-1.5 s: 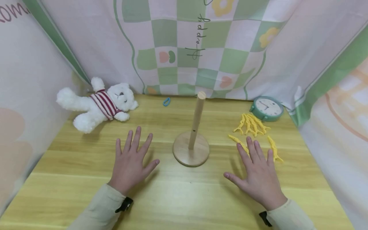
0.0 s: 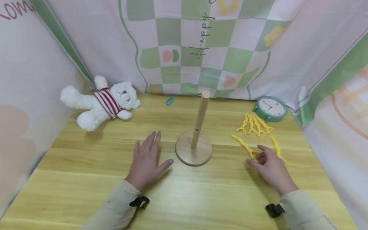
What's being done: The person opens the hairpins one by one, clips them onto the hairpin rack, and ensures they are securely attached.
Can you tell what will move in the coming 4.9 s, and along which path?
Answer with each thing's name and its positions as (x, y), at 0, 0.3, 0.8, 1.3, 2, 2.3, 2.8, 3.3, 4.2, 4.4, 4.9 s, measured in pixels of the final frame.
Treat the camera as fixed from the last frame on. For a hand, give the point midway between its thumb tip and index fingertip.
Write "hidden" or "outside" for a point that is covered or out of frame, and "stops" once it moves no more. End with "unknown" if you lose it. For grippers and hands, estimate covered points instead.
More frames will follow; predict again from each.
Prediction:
yellow hair clip: (244, 145) (244, 145) (244, 146) (241, 147) (226, 150) (220, 151) (211, 148) (206, 147) (197, 146) stops
left hand: (174, 146) (179, 146) (190, 146) (193, 150) (193, 150) unknown
right hand: (260, 152) (260, 154) (260, 156) (259, 158) (247, 160) (242, 160) (232, 157) (225, 155) (216, 153) stops

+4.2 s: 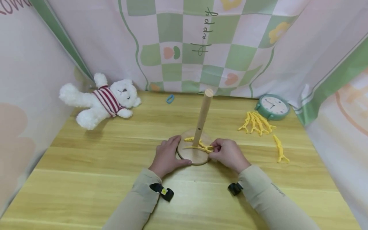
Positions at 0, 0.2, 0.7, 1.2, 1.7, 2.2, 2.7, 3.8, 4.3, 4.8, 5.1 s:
yellow hair clip: (279, 148) (279, 148) (279, 148) (279, 148) (279, 148) (279, 148) (279, 148) (280, 148) (275, 150) (273, 152) (271, 153)
right hand: (218, 152) (217, 153) (217, 151) (218, 150) (229, 152) (247, 156) (267, 156) (289, 157) (288, 159) (287, 162) (283, 166)

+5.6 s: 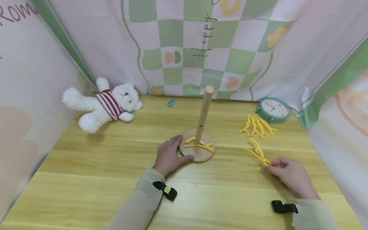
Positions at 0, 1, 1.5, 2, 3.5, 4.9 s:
yellow hair clip: (258, 153) (229, 144) (216, 141) (208, 139) (199, 141) (202, 143)
right hand: (273, 167) (246, 155) (235, 150) (227, 146) (219, 143) (229, 139)

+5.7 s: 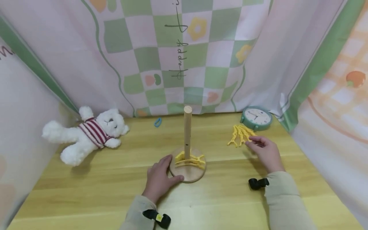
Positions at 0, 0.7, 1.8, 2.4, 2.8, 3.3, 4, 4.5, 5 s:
yellow hair clip: (251, 132) (251, 132) (253, 130) (253, 130) (251, 132) (240, 132) (219, 139) (206, 147) (195, 151)
right hand: (255, 139) (267, 135) (268, 134) (267, 138) (265, 140) (256, 142) (237, 147) (224, 153) (214, 156)

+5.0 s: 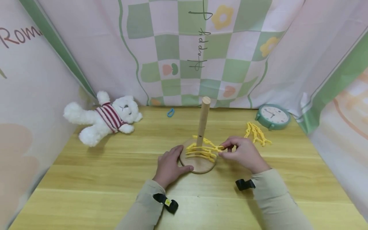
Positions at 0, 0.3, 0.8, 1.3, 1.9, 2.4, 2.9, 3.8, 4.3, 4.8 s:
right hand: (227, 152) (224, 151) (220, 151) (220, 150) (224, 147) (244, 137) (262, 134) (272, 141) (275, 141) (278, 141)

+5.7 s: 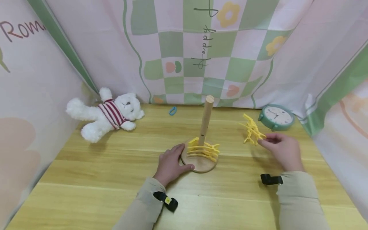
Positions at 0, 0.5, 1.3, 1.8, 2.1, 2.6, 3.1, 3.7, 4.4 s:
yellow hair clip: (253, 128) (234, 131) (216, 140) (210, 142) (209, 142) stops
right hand: (268, 139) (252, 143) (236, 149) (231, 150) (230, 149) (226, 150) (227, 148) (226, 148) (232, 144)

